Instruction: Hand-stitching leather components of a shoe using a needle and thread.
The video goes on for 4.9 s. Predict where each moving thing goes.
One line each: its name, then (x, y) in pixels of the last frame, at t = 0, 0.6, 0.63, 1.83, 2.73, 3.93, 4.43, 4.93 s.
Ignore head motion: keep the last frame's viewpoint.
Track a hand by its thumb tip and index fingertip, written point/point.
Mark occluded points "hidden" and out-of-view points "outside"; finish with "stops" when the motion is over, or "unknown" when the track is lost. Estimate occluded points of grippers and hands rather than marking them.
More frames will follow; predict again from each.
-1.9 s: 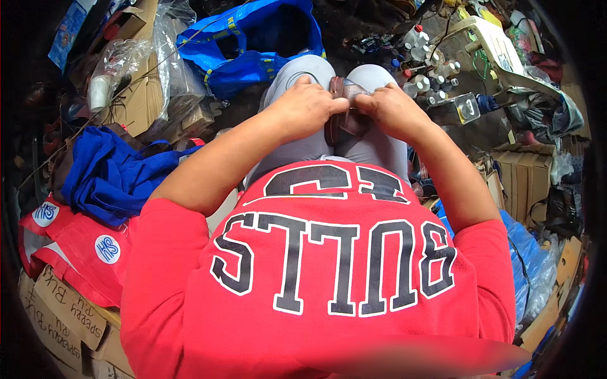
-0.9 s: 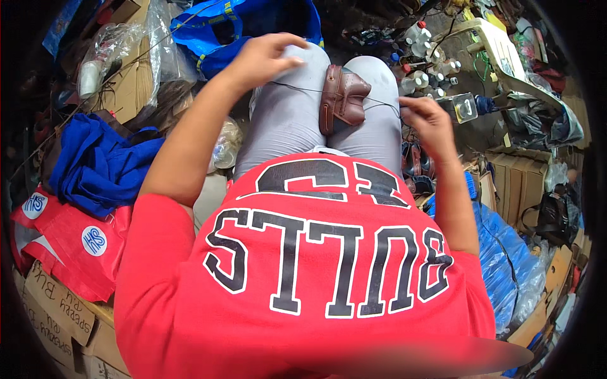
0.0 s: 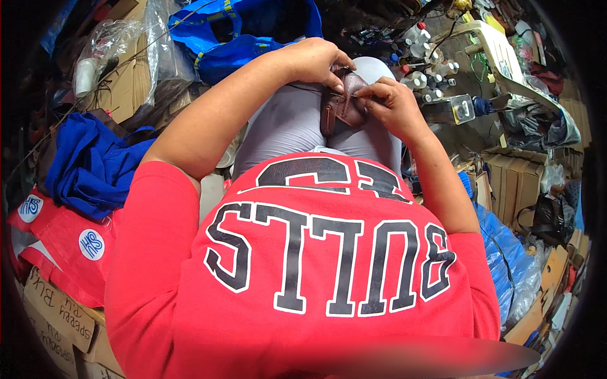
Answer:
dark stitching thread: (303, 88) (315, 92) (315, 92) hidden hidden (294, 85) (304, 86) (384, 108)
metal sewing needle: (353, 95) (341, 95) (341, 95) (349, 96) (338, 94) hidden (287, 83) hidden
metal sewing needle: hidden hidden hidden (340, 97) (352, 95) hidden hidden hidden
left hand: (335, 88)/(350, 66) (338, 91)/(348, 69) (337, 91)/(347, 70) (321, 98)/(334, 95) (332, 99)/(336, 91) (244, 84)/(252, 83) (285, 80)/(279, 78) (333, 81)/(349, 58)
right hand: (366, 103)/(362, 96) (356, 103)/(358, 98) (355, 103)/(357, 98) (378, 108)/(357, 95) (354, 101)/(353, 92) (421, 109)/(418, 106) (396, 101)/(398, 103) (374, 91)/(364, 74)

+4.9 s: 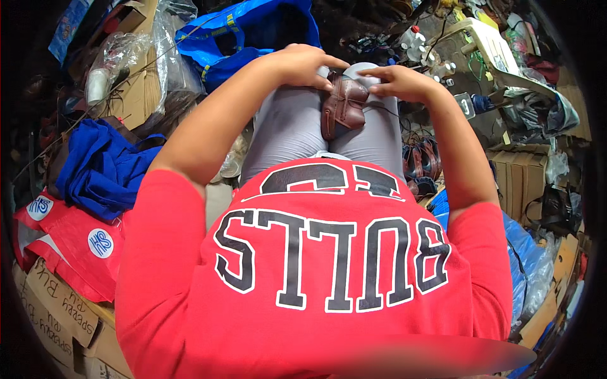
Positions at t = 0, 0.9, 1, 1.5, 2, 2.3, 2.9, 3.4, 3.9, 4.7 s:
dark stitching thread: (381, 108) hidden hidden hidden hidden hidden hidden (278, 94) (277, 96) (276, 101)
metal sewing needle: hidden (365, 107) (364, 102) (357, 103) (345, 105) (347, 105) (351, 104) (351, 104) (350, 104) (336, 100)
left hand: (331, 86)/(345, 64) (345, 100)/(352, 79) (345, 100)/(352, 79) (344, 100)/(351, 80) (342, 93)/(344, 76) (314, 98)/(334, 87) (329, 106)/(336, 100) (334, 105)/(342, 102) (321, 107)/(334, 104) (334, 107)/(334, 100)
right hand: (371, 93)/(361, 78) (377, 114)/(374, 106) (375, 109)/(372, 102) (370, 108)/(363, 101) (359, 113)/(358, 104) (371, 114)/(358, 105) (375, 108)/(356, 102) (378, 110)/(356, 103) (375, 112)/(354, 103) (349, 102)/(350, 97)

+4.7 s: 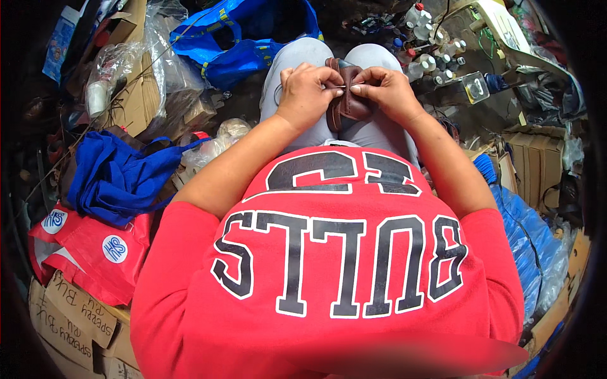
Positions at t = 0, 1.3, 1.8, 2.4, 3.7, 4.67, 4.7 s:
dark stitching thread: (277, 93) (311, 64) (296, 79) (308, 85) hidden hidden hidden
left hand: (338, 95)/(338, 87) (264, 38)/(272, 39) (211, 47)/(217, 47) (340, 80)/(352, 59) (323, 84)/(334, 79) (327, 91)/(340, 86) (329, 90)/(342, 86)
right hand: (354, 88)/(355, 83) (435, 36)/(428, 40) (476, 90)/(473, 92) (378, 91)/(375, 85) (384, 95)/(364, 85) stops

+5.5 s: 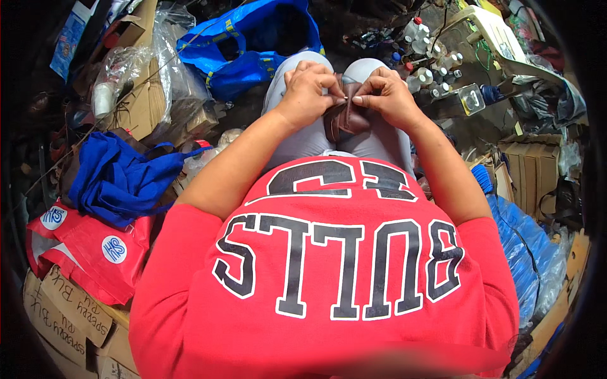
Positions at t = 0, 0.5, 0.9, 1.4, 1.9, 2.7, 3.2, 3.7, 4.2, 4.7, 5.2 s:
dark stitching thread: hidden hidden (320, 99) (298, 94) (309, 97) (316, 95) (322, 94) hidden hidden hidden (352, 81)
metal sewing needle: (342, 98) hidden hidden hidden hidden hidden (341, 74) (342, 95) (346, 95) (354, 96) (363, 96)
metal sewing needle: (353, 99) hidden hidden hidden (367, 97) (361, 95) (354, 96) (357, 97) (358, 95) (343, 96) (336, 94)
left hand: (337, 98)/(336, 94) (330, 100)/(340, 95) (236, 88)/(235, 90) (203, 71)/(204, 75) (341, 88)/(351, 72) (344, 93)/(353, 76) (322, 83)/(336, 77) (327, 93)/(335, 90) (321, 97)/(336, 94) (339, 102)/(337, 94) (322, 96)/(319, 89)
right hand: (358, 98)/(365, 94) (364, 103)/(360, 102) (427, 83)/(424, 85) (478, 96)/(477, 104) (380, 103)/(378, 97) (370, 101)/(367, 96) (373, 107)/(364, 98) (384, 100)/(362, 93) (377, 105)/(364, 96) (359, 103)/(359, 94) (372, 100)/(374, 97)

